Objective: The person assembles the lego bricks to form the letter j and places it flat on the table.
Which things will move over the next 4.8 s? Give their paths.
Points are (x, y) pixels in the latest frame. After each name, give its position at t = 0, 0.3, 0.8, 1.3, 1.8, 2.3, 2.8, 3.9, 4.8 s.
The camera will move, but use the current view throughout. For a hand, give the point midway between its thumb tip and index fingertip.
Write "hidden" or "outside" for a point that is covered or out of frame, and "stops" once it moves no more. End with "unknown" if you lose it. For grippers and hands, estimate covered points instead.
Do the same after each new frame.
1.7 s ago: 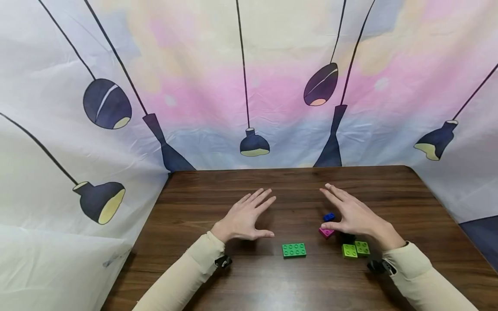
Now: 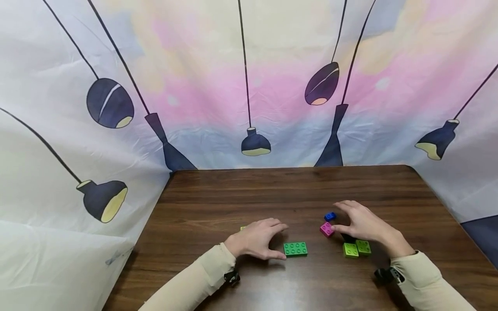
left hand: (282, 244) (282, 247) (281, 250) stops
right hand: (328, 218) (330, 220) (331, 222) (331, 224) (331, 225) (331, 229) (331, 231) (338, 233) (339, 239)

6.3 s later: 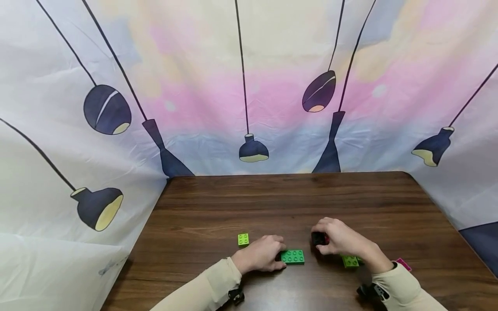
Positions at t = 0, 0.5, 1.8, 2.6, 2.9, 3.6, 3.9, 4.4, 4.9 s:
black square lego brick: (318, 238) (313, 243) (308, 251) (306, 252) stops
right hand: (309, 240) (302, 246) (298, 256) (296, 258) stops

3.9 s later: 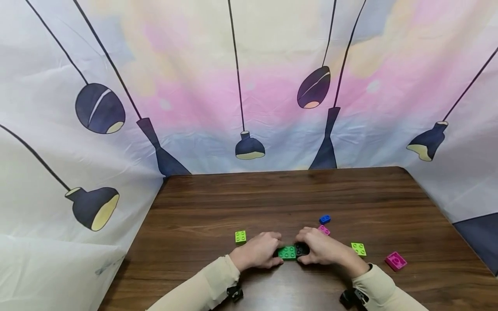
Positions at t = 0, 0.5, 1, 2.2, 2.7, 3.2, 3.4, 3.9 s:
left hand: (276, 260) (277, 259) (277, 259) (272, 250) (250, 233) (243, 239) stops

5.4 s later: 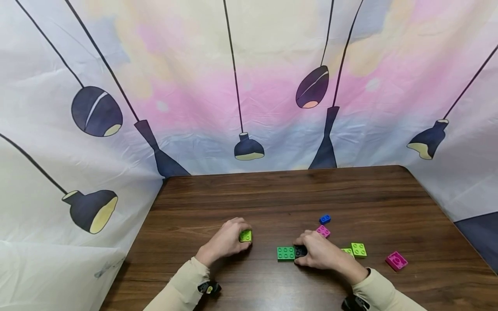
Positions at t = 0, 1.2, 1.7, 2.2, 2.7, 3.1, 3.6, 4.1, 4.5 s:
lime square lego brick: (245, 236) (260, 239) (266, 246) (269, 247) (270, 247) (271, 248) stops
left hand: (246, 238) (260, 242) (267, 248) (269, 250) (270, 249) (272, 250) stops

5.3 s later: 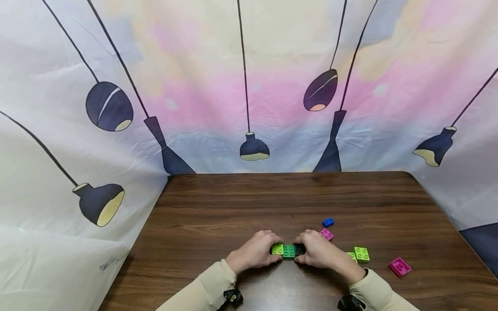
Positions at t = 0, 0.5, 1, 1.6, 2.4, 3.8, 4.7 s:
right hand: (289, 253) (289, 254) (290, 256) (292, 254) (302, 253) (317, 266) (326, 259)

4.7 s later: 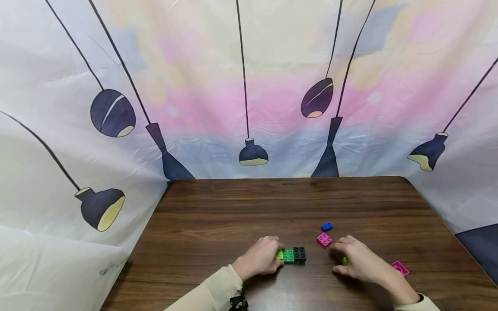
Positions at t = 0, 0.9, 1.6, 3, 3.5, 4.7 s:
lime square lego brick: (348, 262) (348, 262) (350, 263) (342, 255) (336, 250) (322, 243)
right hand: (325, 262) (334, 262) (340, 269) (333, 258) (325, 253) (312, 245)

